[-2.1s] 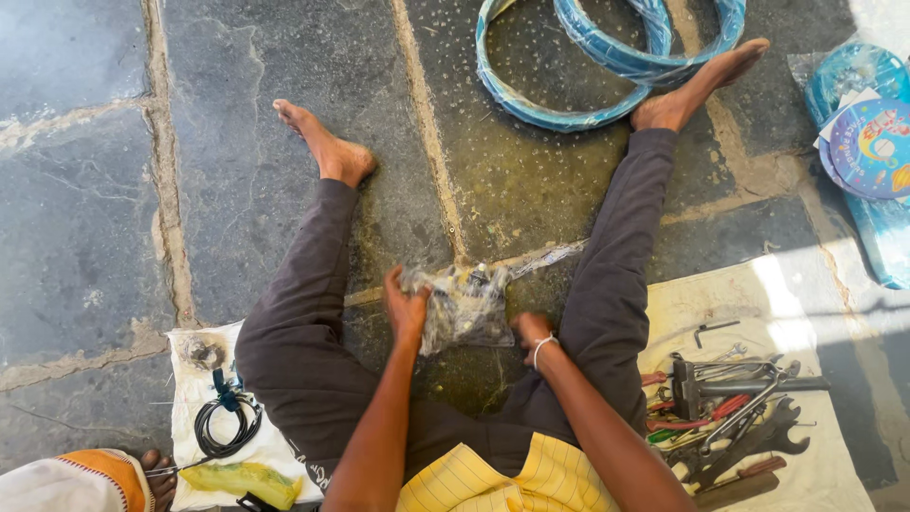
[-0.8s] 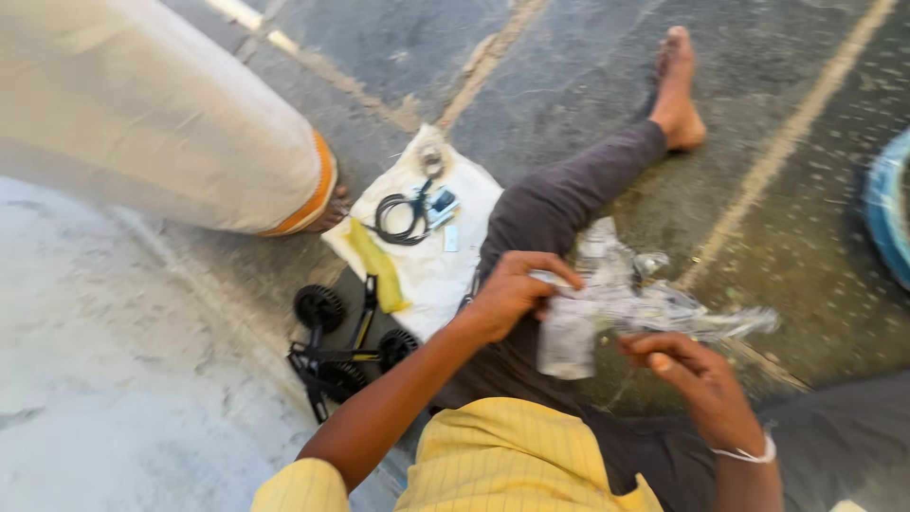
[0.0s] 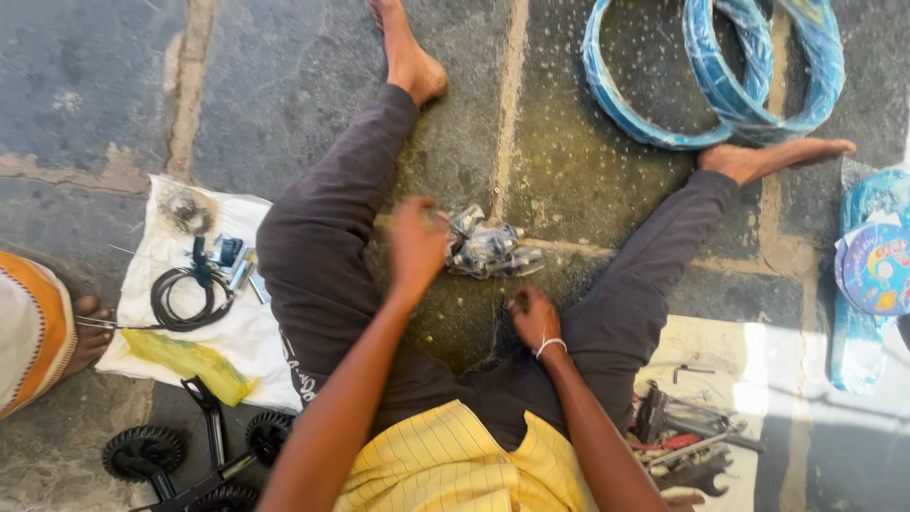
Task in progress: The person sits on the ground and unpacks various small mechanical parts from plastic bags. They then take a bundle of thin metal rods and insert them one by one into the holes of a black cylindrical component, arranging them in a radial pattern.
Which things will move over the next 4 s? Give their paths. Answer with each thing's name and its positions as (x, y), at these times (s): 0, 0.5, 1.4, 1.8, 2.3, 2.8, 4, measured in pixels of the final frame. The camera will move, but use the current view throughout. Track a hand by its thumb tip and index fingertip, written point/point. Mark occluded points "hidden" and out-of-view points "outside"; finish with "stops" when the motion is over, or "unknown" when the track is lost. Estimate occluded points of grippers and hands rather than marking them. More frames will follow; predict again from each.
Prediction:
black wheel hub: (458, 228) (462, 226) (476, 269) (483, 272) (479, 259) (474, 246) (474, 246)
small clear plastic bag: (458, 228) (462, 226) (475, 265) (484, 272) (631, 306) (542, 382) (535, 374)
left hand: (443, 221)/(434, 205) (448, 236)/(442, 236) (447, 236)/(466, 238) (453, 239)/(467, 244) (456, 257)/(428, 220) (500, 292)/(489, 274) (529, 272)/(520, 277)
right hand: (514, 303)/(521, 294) (529, 305)/(530, 303) (496, 289)/(507, 274) (509, 292)/(512, 261) (697, 300)/(686, 310) (560, 308)/(557, 313) (550, 312)/(550, 303)

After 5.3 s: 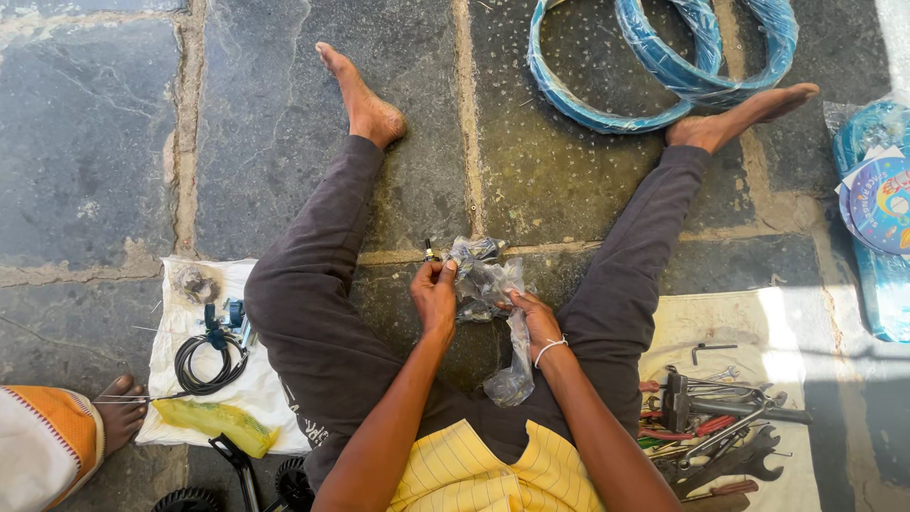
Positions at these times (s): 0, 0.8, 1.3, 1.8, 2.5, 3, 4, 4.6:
small clear plastic bag: (512, 367) (471, 348) (428, 333) (415, 325) (432, 333) (430, 330) (440, 342) (427, 324)
small clear plastic bag: (485, 280) (465, 276) (435, 296) (425, 288) (435, 300) (423, 294) hidden (441, 290)
small clear plastic bag: hidden hidden (465, 257) (465, 257) (465, 257) (453, 263) (458, 260) (443, 254)
left hand: (451, 263)/(452, 271) (462, 291)/(455, 290) (385, 288)/(393, 280) (386, 256)/(384, 277) (399, 267)/(394, 290) (393, 268)/(394, 292) (452, 268)/(457, 257) (404, 239)/(409, 249)
right hand: (515, 291)/(504, 289) (476, 249)/(473, 248) (518, 245)/(523, 261) (465, 246)/(471, 248) (496, 241)/(498, 241) (476, 258)/(473, 242) (470, 278)/(465, 245) (484, 256)/(478, 247)

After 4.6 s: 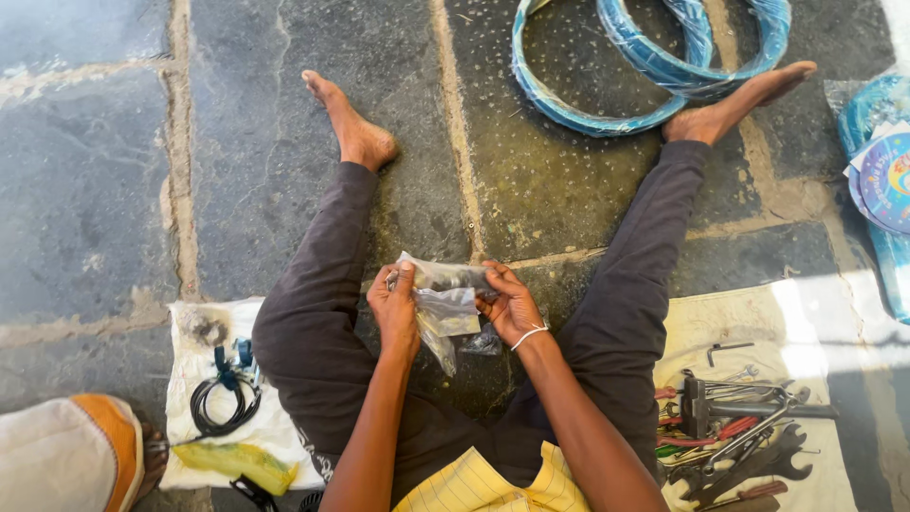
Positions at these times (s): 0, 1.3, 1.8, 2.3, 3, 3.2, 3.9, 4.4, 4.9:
black wheel hub: hidden hidden hidden (485, 272) (505, 274) stops
black wheel hub: (483, 341) (483, 341) (483, 341) (483, 341) (481, 324) (485, 335) (504, 316) (502, 289) (505, 285)
small clear plastic bag: (438, 346) (452, 327) (462, 337) (459, 335) (425, 327) (440, 345) (490, 374) (233, 402) outside
small clear plastic bag: (449, 310) (442, 278) (463, 290) (444, 289) (412, 276) (422, 287) hidden hidden hidden
small clear plastic bag: (448, 274) (463, 271) (481, 273) hidden hidden hidden hidden hidden hidden
small clear plastic bag: (483, 341) (483, 341) (483, 341) (483, 341) (478, 326) (482, 335) (500, 316) hidden hidden
left hand: (408, 261)/(413, 270) (411, 265)/(425, 261) (428, 274)/(436, 278) (433, 289)/(423, 288) (392, 282)/(383, 260) (395, 273)/(404, 277) (493, 288)/(487, 302) (274, 195)/(271, 167) (312, 86)/(318, 89)
right hand: (490, 270)/(484, 260) (496, 272)/(493, 261) (508, 266)/(512, 267) (516, 248)/(520, 249) (511, 317)/(503, 289) (514, 333)/(501, 311) (503, 326)/(510, 300) (505, 311)/(522, 291) (524, 290)/(539, 277)

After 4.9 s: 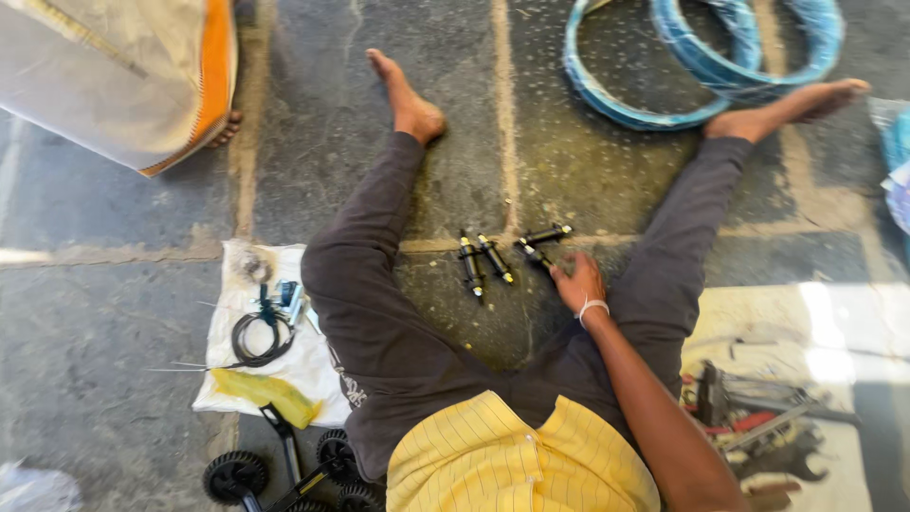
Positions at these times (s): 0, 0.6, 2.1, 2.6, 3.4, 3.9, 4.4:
black wheel hub: (537, 257) (574, 273) stops
yellow plastic packet: (266, 394) (266, 394) (352, 299) (504, 301) (539, 264) (534, 273) (532, 231)
metal scissors: hidden hidden outside (724, 198) (763, 317) stops
left hand: (376, 52)/(375, 60) (124, 303)/(88, 298) (389, 205)/(402, 202) (499, 278)/(506, 278) (569, 273)/(561, 254) (561, 284)/(548, 267) (554, 231)/(537, 229)
right hand: (555, 265)/(569, 254) (510, 139)/(513, 120) (500, 35)/(476, 14) (782, 205)/(813, 194) (591, 198)/(567, 238) (550, 253)/(587, 282) (552, 368)/(559, 346)

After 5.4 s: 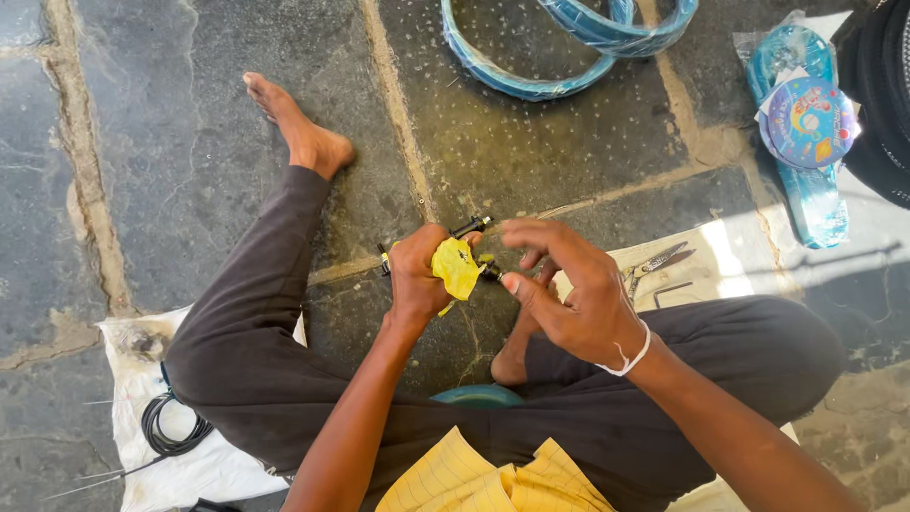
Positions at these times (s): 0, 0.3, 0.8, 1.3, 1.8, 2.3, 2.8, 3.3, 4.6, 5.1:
yellow plastic packet: (454, 269) (459, 272) (435, 223) (448, 437) (473, 425) (474, 386) (467, 379) (430, 334) (498, 236) (551, 221)
bundle of metal spokes: hidden hidden hidden (452, 427) (475, 409) (493, 296) (525, 238) (500, 218) (491, 220) (491, 220)
left hand: (478, 244)/(443, 262) (484, 259)/(454, 259) (458, 208)/(445, 220) (498, 435)/(476, 436) (489, 460)/(479, 457) (492, 401)/(490, 404) (465, 338)/(466, 345) (409, 300)/(429, 291) (434, 248)/(444, 239) (418, 228)/(415, 221)
right hand: (516, 285)/(515, 245) (484, 284)/(482, 237) (433, 457)/(427, 446) (488, 399)/(472, 390) (467, 446)/(449, 404) (482, 263)/(483, 274) (502, 204)/(523, 205) (495, 195)/(519, 191) (544, 217)/(540, 192) unknown

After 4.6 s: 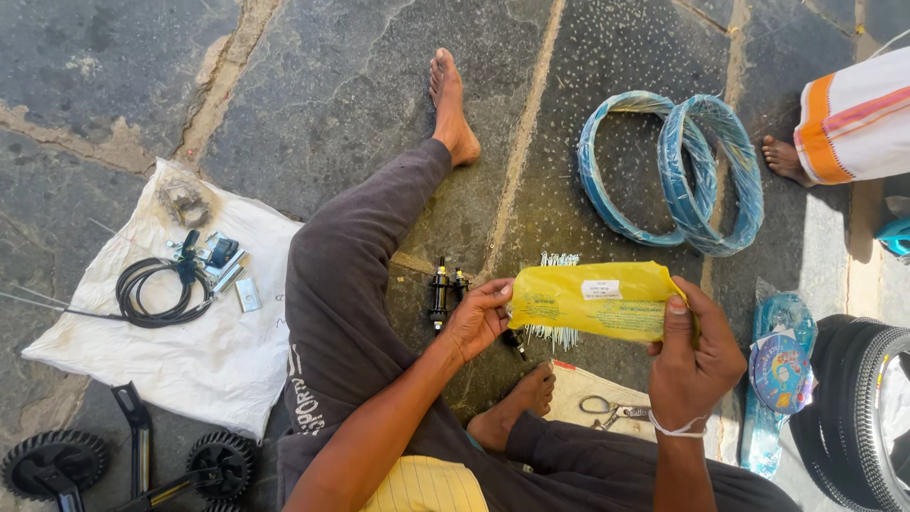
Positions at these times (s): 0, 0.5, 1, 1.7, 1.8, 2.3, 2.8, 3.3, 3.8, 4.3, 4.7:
black wheel hub: (439, 296) (439, 296) (439, 296) (439, 296) (439, 296) (428, 279) (454, 307) (431, 396) (430, 430) (449, 410) (445, 405)
yellow plastic packet: (594, 300) (640, 312) (686, 324) (59, 239) stops
small bunch of metal spokes: hidden hidden hidden hidden hidden hidden hidden (550, 299) (527, 328) (480, 422) (474, 415)
small packet of spoke nipples: hidden (482, 264) (490, 244) stops
left hand: (501, 283)/(511, 280) (470, 261)/(469, 254) (606, 305)/(609, 285) (449, 272)/(446, 267) (488, 309)/(473, 302) (433, 303)/(408, 273) (445, 284)/(435, 293) (436, 365)/(437, 380) (446, 369)/(441, 392) (488, 385)/(480, 393) (485, 382)/(477, 394)

